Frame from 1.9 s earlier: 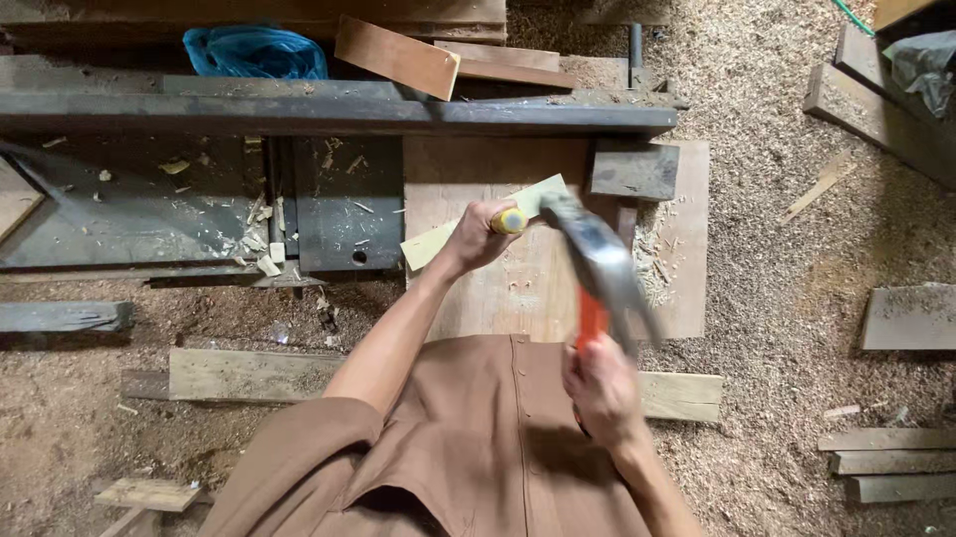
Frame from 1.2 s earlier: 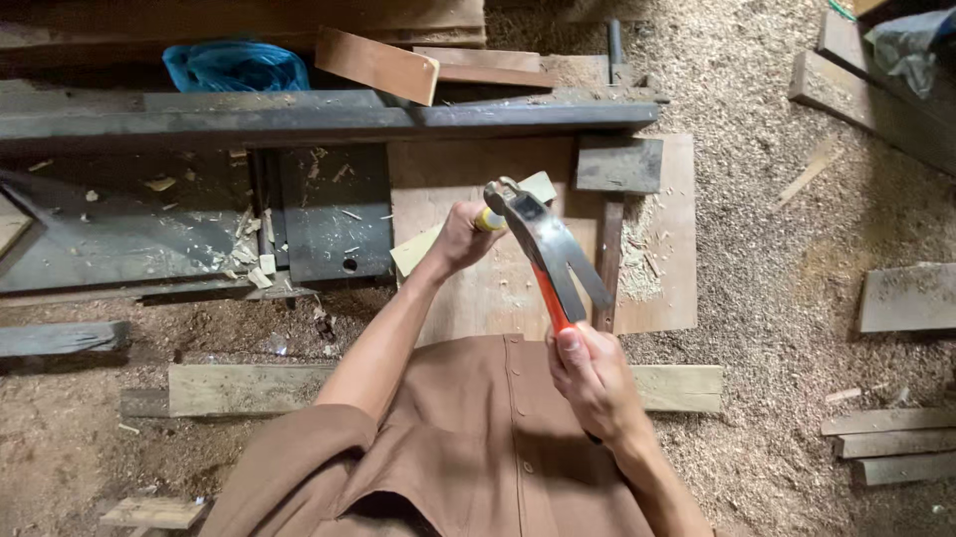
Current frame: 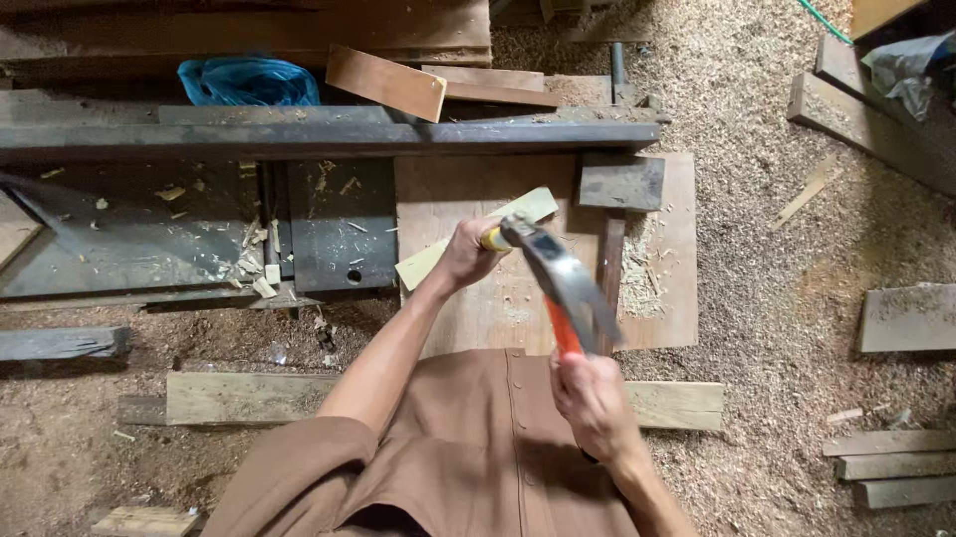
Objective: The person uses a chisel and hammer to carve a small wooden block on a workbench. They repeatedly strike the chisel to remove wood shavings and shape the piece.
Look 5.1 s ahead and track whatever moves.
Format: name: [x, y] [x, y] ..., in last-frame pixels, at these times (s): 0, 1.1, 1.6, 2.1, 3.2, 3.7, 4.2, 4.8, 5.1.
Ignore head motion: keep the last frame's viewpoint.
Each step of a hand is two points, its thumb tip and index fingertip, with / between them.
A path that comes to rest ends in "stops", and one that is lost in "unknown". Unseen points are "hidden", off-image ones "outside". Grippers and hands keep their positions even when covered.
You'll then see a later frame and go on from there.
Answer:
claw hammer with orange handle: [565, 310] [557, 320] [550, 312] [533, 303] [596, 308] [545, 312] [543, 311] [542, 281] [592, 305]
yellow-handled chisel: [493, 239] [486, 237] [492, 239] [481, 235] [486, 214] [486, 232] [479, 229] [487, 225] [490, 224]
left hand: [509, 243]/[516, 240] [508, 238]/[516, 235] [508, 238]/[506, 239] [508, 238]/[513, 236] [496, 233]/[499, 205] [494, 236]/[504, 216] [496, 244]/[498, 232] [499, 238]/[498, 229] [493, 234]/[500, 220]
right hand: [571, 349]/[562, 391] [561, 355]/[544, 383] [541, 370]/[546, 375] [546, 342]/[549, 380] [612, 376]/[577, 402] [565, 358]/[550, 390] [557, 354]/[554, 390] [566, 316]/[565, 350] [606, 336]/[602, 365]

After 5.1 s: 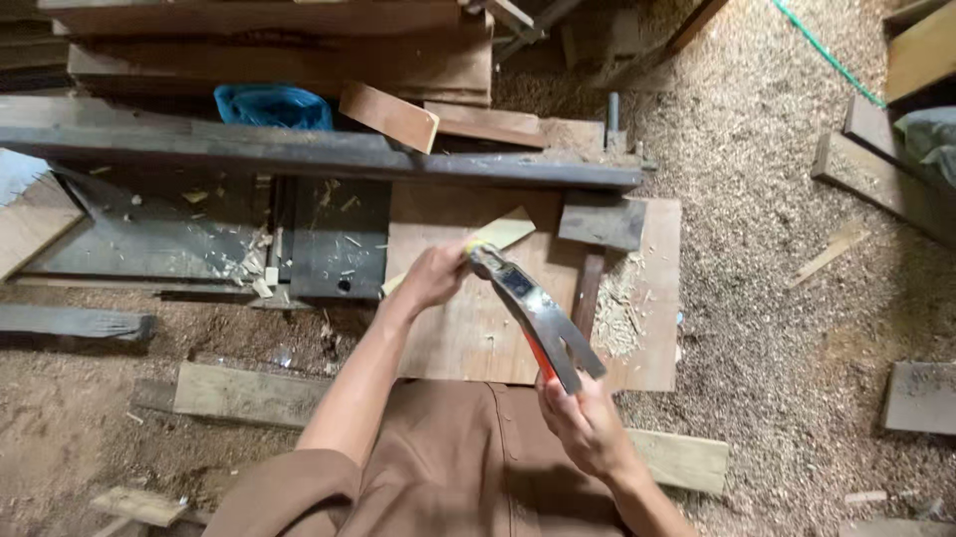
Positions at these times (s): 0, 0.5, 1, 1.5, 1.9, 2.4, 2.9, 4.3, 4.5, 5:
claw hammer with orange handle: [542, 336] [504, 307] [530, 320] [514, 341] [544, 348] [503, 321] [505, 316] [539, 339] [509, 316] [522, 335]
small pale wooden block: [459, 254] [459, 254] [459, 254] [459, 254] [459, 254] [459, 254] [453, 247] [442, 243] stops
right hand: [549, 366]/[547, 395] [519, 345]/[518, 390] [531, 362]/[517, 391] [519, 378]/[513, 418] [547, 377]/[524, 404] [497, 376]/[511, 381] [516, 353]/[518, 383] [539, 376]/[521, 400] [521, 355]/[523, 396] [534, 373]/[524, 407]

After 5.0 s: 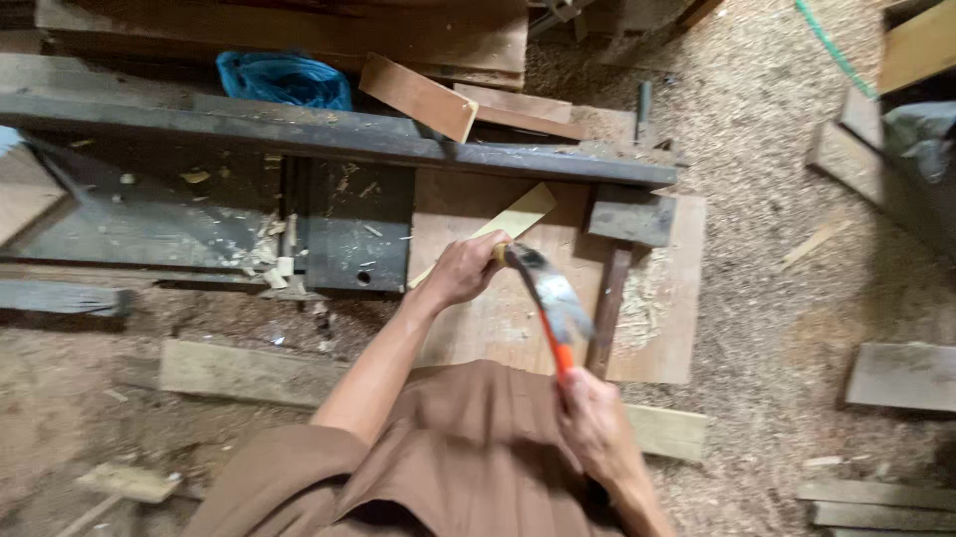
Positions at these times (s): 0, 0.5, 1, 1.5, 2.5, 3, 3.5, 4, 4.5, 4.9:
claw hammer with orange handle: [557, 331] [568, 347] [614, 345] [556, 336] [554, 324] [573, 332] [620, 353] [566, 324] [551, 302] [540, 309]
right hand: [574, 372]/[559, 402] [577, 390]/[556, 418] [623, 389]/[587, 411] [557, 371]/[563, 411] [569, 365]/[562, 400] [578, 374]/[562, 396] [616, 395]/[581, 397] [563, 360]/[546, 353] [566, 335]/[562, 381] [556, 346]/[560, 382]

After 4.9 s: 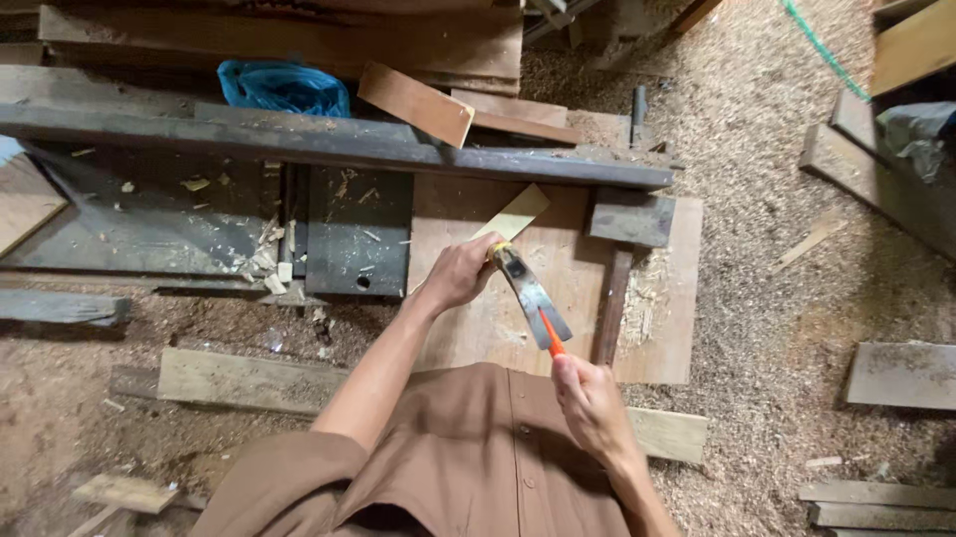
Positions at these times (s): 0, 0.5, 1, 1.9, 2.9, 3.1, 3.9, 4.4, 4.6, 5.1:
claw hammer with orange handle: [544, 321] [572, 329] [578, 379] [571, 357] [555, 339] [584, 407] [598, 402] [585, 385] [577, 338] [596, 330]
right hand: [561, 358]/[566, 393] [582, 372]/[561, 396] [576, 392]/[575, 416] [564, 372]/[555, 395] [580, 373]/[580, 403] [574, 403]/[571, 403] [597, 427]/[591, 440] [574, 390]/[565, 400] [580, 405]/[573, 415] [564, 386]/[561, 411]

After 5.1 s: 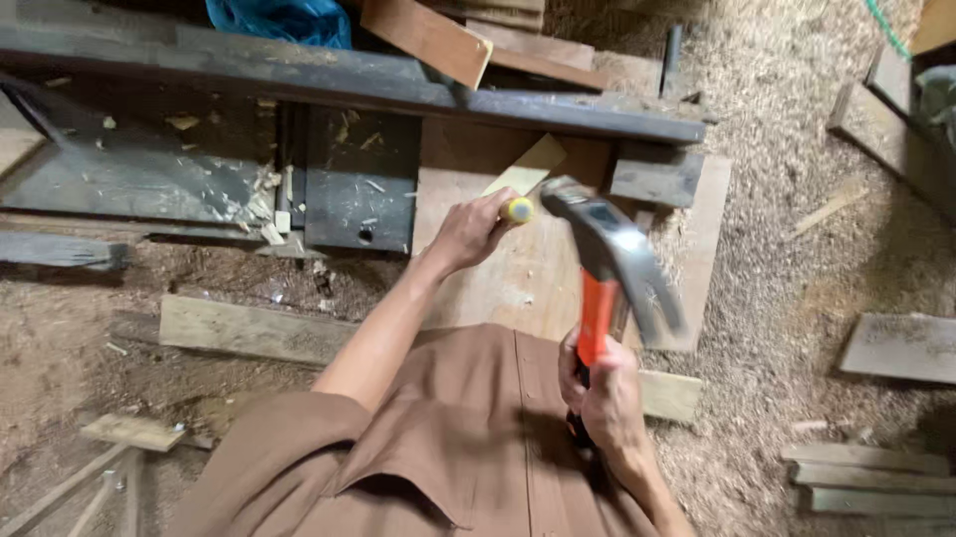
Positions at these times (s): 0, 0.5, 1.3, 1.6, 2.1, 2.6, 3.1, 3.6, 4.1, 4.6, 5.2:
claw hammer with orange handle: [605, 291] [580, 315] [579, 307] [542, 292] [560, 305] [559, 333] [604, 327] [580, 312] [557, 285] [566, 283] [583, 348]
right hand: [570, 347]/[563, 372] [571, 351]/[560, 347] [588, 348]/[578, 373] [557, 327]/[559, 359] [566, 342]/[562, 370] [565, 357]/[558, 376] [589, 361]/[564, 372] [588, 333]/[569, 347] [569, 336]/[567, 349] [577, 321]/[574, 356] [586, 355]/[582, 363]

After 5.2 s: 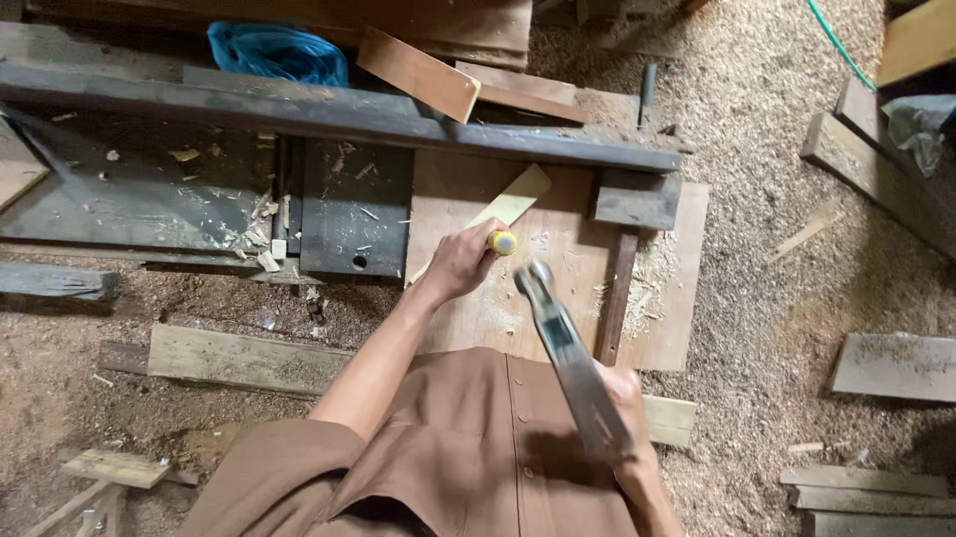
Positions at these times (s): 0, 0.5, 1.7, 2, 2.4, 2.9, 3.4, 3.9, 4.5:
claw hammer with orange handle: [580, 373] [616, 350] [579, 343] [578, 311] [562, 316] [572, 318] [559, 326] [574, 332] [592, 356]
right hand: [582, 379]/[579, 388] [603, 378]/[577, 383] [584, 373]/[586, 406] [588, 340]/[573, 383] [577, 344]/[567, 370] [590, 352]/[574, 389] [583, 361]/[576, 403] [583, 381]/[560, 396] [578, 389]/[555, 392]

